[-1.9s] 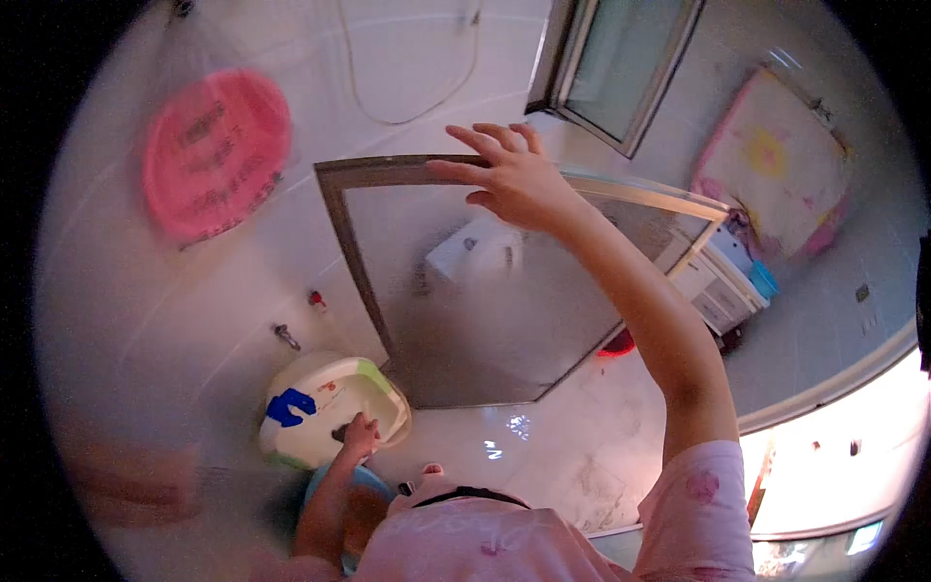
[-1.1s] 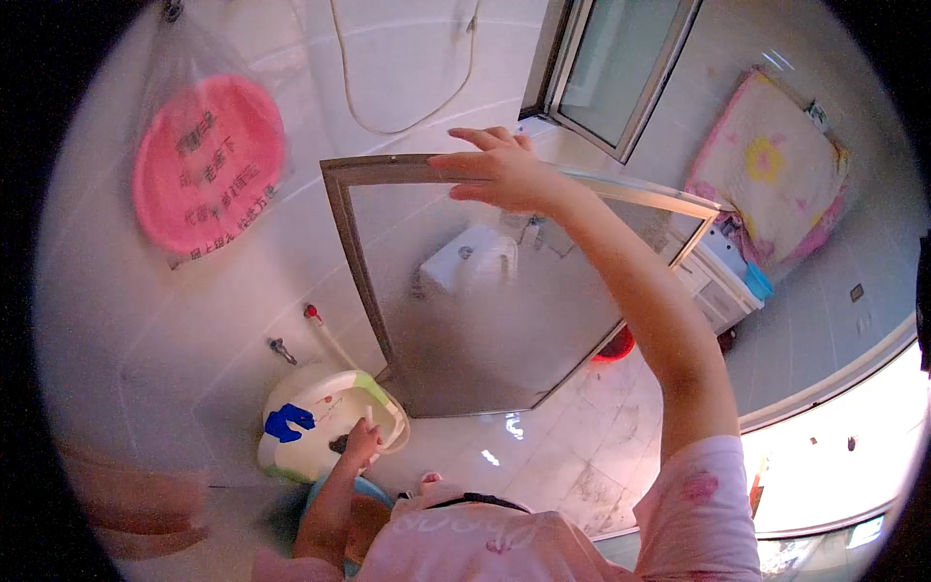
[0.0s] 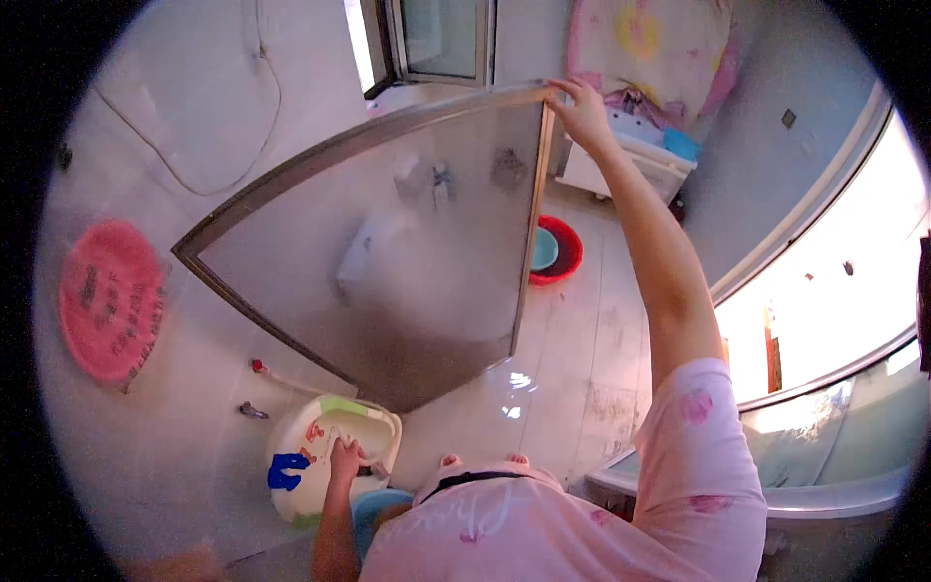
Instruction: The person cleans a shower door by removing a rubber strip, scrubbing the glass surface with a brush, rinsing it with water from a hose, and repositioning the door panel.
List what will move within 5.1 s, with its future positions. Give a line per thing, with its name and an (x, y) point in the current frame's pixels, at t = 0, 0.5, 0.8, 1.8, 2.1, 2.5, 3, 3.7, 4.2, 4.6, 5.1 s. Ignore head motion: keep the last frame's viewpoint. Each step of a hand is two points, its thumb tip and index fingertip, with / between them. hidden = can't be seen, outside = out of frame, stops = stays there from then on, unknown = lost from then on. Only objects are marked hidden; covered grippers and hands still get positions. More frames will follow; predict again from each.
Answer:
metal-framed frosted glass door panel: (407, 255) (402, 269) (405, 272) (356, 323) (372, 332) (383, 308) (392, 310) (372, 295) (360, 279) (367, 255) (374, 258)
cream water hose: (371, 409) (381, 416) (344, 407) (301, 427) (315, 437) (322, 429) (330, 426) (327, 414) (317, 415) (324, 396) (331, 379)
left hand: (356, 442)/(352, 442) (352, 431)/(347, 431) (322, 411)/(324, 417) (271, 389)/(272, 389) (278, 394)/(280, 393) (279, 393)/(280, 392) (284, 387)/(281, 386) (288, 369)/(285, 365) (283, 368)/(281, 359) (287, 351)/(286, 346) (298, 338)/(294, 339)
right hand: (544, 99)/(550, 83) (521, 179)/(542, 153) (528, 145)/(543, 139) (546, 106)/(537, 112) (554, 110)/(539, 114) (543, 99)/(526, 111) (519, 117)/(504, 127) (531, 118)/(528, 120) (528, 142)/(533, 146) (501, 250)/(500, 251) (456, 338)/(456, 336)

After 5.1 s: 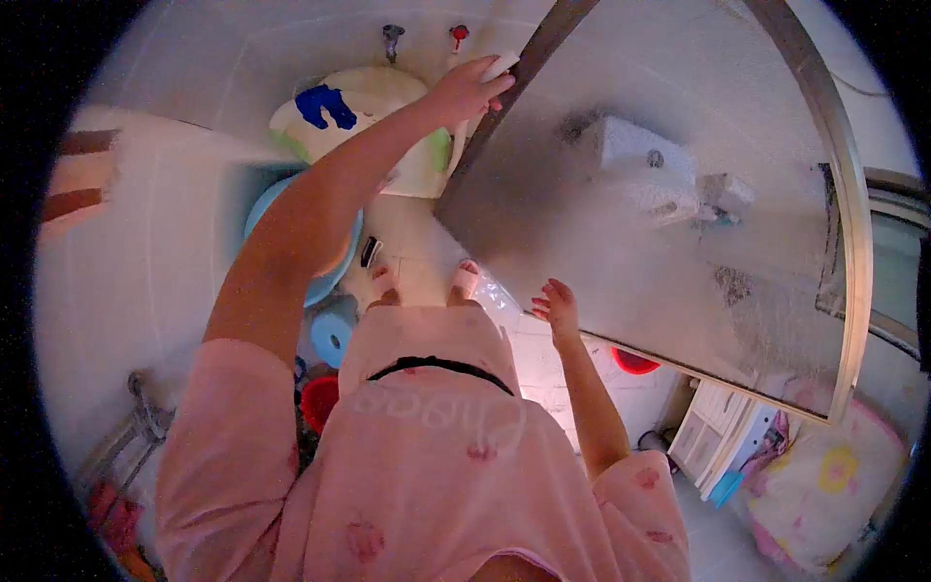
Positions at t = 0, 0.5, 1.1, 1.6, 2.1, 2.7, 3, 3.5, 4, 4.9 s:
metal-framed frosted glass door panel: (655, 196) (649, 217) (633, 235) (587, 232) (613, 224) (666, 251) stops
cream water hose: (460, 143) (437, 154) (423, 170) (406, 162) (417, 162) (346, 205) (356, 229) (387, 229) (391, 213) (322, 202)
white scrub brush with blue bristles: (370, 252) (370, 252) (370, 252) (370, 252) (370, 252) (370, 252) (370, 252) (346, 260) (360, 258) (334, 111)
red tap handle: (460, 33) (460, 33) (460, 33) (460, 33) (460, 33) (460, 33) (460, 33) hidden hidden (371, 48)
left hand: (512, 81)/(509, 72) (500, 87)/(498, 74) (464, 108)/(463, 91) (447, 96)/(451, 88) (462, 92)/(469, 81) (348, 250)/(348, 237) (340, 291)/(337, 284) (352, 264)/(339, 258) (358, 269)/(354, 255) (298, 211)/(286, 207)
right hand: (546, 287)/(548, 280) (522, 359)/(522, 353) (533, 346)/(531, 339) (467, 401)/(469, 395) (504, 354)/(505, 349) (408, 276)/(413, 277) (351, 250)/(355, 251) (382, 284)/(383, 283) (371, 267)/(369, 271) (307, 82)/(334, 80)

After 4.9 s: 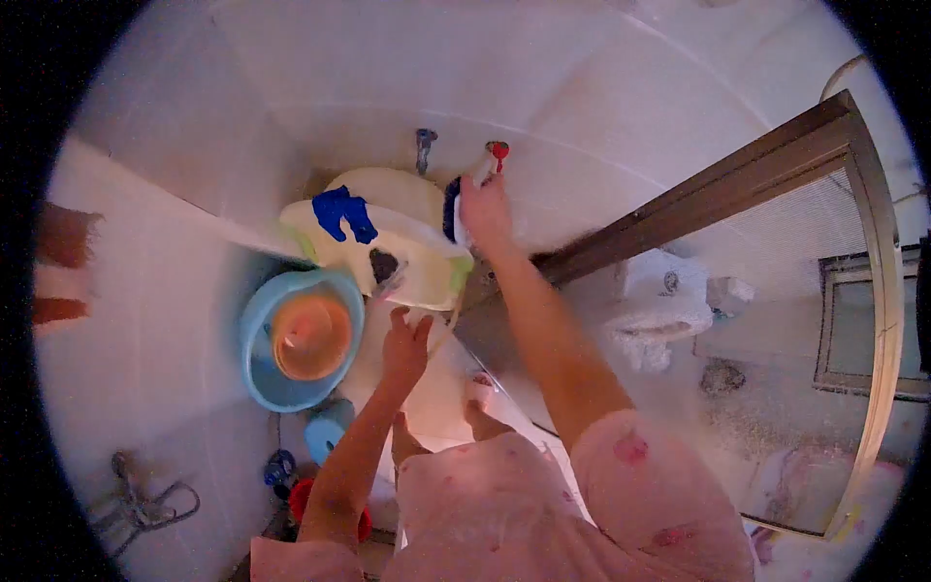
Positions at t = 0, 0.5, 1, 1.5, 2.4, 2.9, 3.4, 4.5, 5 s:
metal-framed frosted glass door panel: (698, 335) (698, 335) (698, 335) (698, 335) (698, 335) (666, 334) (676, 339) (581, 269) (557, 268)
cream water hose: (455, 314) (439, 303) (447, 304) (478, 306) (578, 289) (494, 260) (474, 350) (299, 385) (301, 406)
white scrub brush with blue bristles: (457, 211) (472, 202) (468, 190) (472, 199) (562, 275) (463, 299) (384, 341) (307, 325) (339, 312)
left hand: (430, 319)/(406, 307) (396, 334)/(384, 319) (383, 323)/(379, 316) (399, 331)/(393, 317) (628, 342)/(632, 303) (494, 338)/(474, 304) (372, 414)/(365, 385) (251, 408)/(238, 378) (279, 405)/(264, 371)
right hand: (462, 180)/(484, 186) (474, 162)/(491, 179) (482, 157)/(498, 175) (494, 172)/(502, 193) (691, 302)/(676, 293) (830, 294)/(834, 313) (845, 390)/(855, 403) unknown

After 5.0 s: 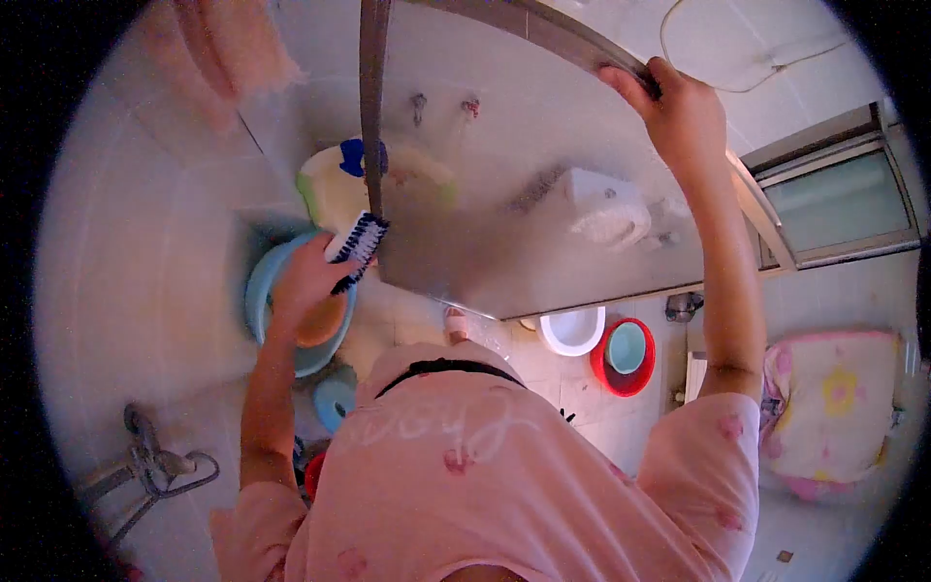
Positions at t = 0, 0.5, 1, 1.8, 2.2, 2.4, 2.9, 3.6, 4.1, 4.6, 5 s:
cream water hose: (372, 265) (376, 263) (349, 232) (344, 234) (339, 217) (358, 266) (414, 155) (436, 169) (442, 177) (442, 162) (431, 150)
white scrub brush with blue bristles: (356, 247) (359, 254) (359, 254) (381, 232) (419, 258) (434, 252) (443, 226) (422, 223) (421, 220) (423, 222) (399, 222)
red tap handle: (471, 106) (471, 106) (471, 106) (471, 106) (471, 106) (471, 106) (471, 106) (431, 109) (446, 133) (440, 114) (440, 114)
left hand: (355, 263)/(337, 243) (357, 266)/(333, 241) (355, 266)/(332, 244) (379, 240)/(370, 234) (356, 205)/(349, 204) (378, 194)/(380, 210) (438, 166)/(415, 156) (423, 125)/(422, 122) (446, 141)/(448, 141) (384, 120)/(385, 124) (415, 158)/(421, 167)
right hand: (606, 74)/(647, 90) (599, 78)/(643, 84) (578, 63)/(610, 61) (387, 210)/(384, 207) (402, 229)/(400, 217) (425, 198)/(406, 206) (417, 183)/(404, 181) (426, 178)/(420, 189) (435, 179)/(428, 181) (433, 170)/(425, 171) (412, 164)/(406, 179)

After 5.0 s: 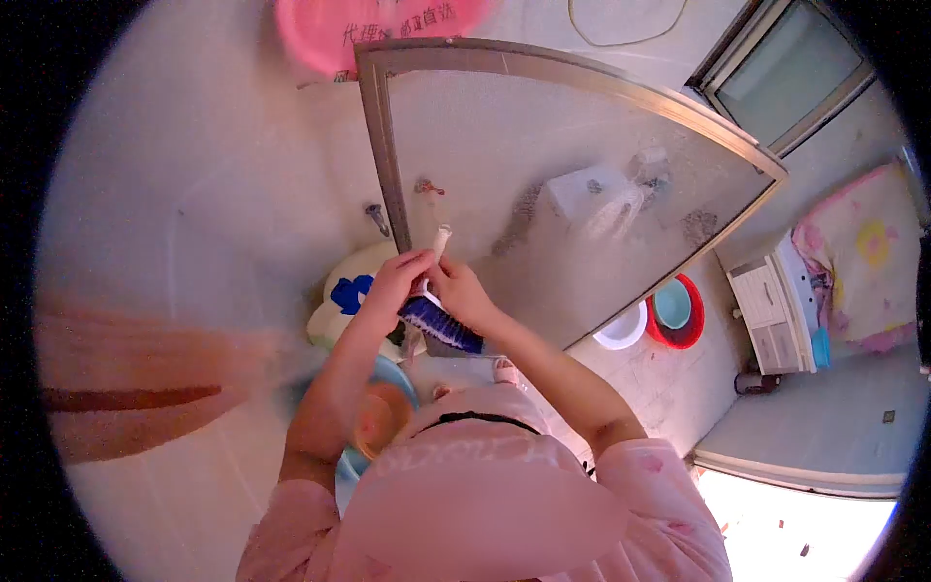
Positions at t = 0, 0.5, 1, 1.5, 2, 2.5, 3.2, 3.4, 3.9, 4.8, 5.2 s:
cream water hose: (439, 243) (430, 236) (397, 232) (390, 179) (383, 184) (354, 186) (333, 200) (333, 202) (349, 193) (533, 185) (553, 186)
white scrub brush with blue bristles: (441, 323) (432, 312) (557, 207) (575, 43) (508, 26) (460, 15) (485, 20) (472, 6) (493, 15) (741, 111) (731, 112)
left hand: (428, 258)/(437, 262) (426, 243)/(430, 258) (455, 94)/(442, 114) (465, 28)/(443, 42) (451, 25)/(429, 36) (396, 21)/(377, 34) (347, 30)/(337, 47) (345, 29)/(338, 48) (365, 24)/(353, 39) (628, 57)/(604, 59) (636, 69)/(617, 67)
right hand: (429, 267)/(428, 278) (416, 252)/(417, 269) (542, 204)/(561, 169) (566, 56)/(586, 33) (487, 43)/(512, 23) (450, 34)/(475, 23) (374, 25)/(397, 10) (409, 24)/(440, 10) (388, 32)/(412, 16) (715, 107)/(729, 110) (722, 110)/(734, 114)

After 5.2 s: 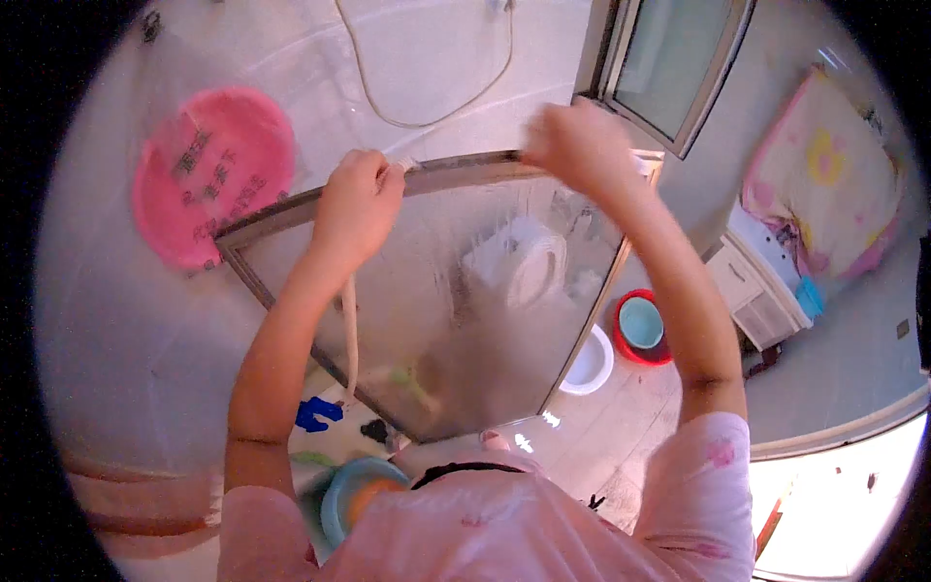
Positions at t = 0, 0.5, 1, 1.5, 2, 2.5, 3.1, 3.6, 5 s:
cream water hose: (351, 335) (370, 344) (378, 337) (355, 343) (303, 326) (292, 345) (230, 383) (200, 378) (219, 379)
white scrub brush with blue bristles: (545, 138) (661, 169) (688, 175) (622, 156) (347, 159) (308, 219) (332, 187) (273, 213) (262, 209)
left hand: (394, 169)/(385, 172) (391, 175)/(383, 181) (388, 176)/(379, 182) (390, 174)/(377, 181) (315, 159)/(323, 184) (301, 182)/(306, 199) (208, 257)/(206, 269) (163, 258)/(164, 245) (192, 227)/(191, 228)
right hand: (530, 144)/(553, 136) (621, 160)/(639, 156) (655, 160)/(668, 160) (585, 155)/(600, 151) (364, 173)/(332, 140) (336, 255)/(316, 164) (355, 207)/(338, 151) (298, 214)/(275, 176) (281, 222)/(283, 189)

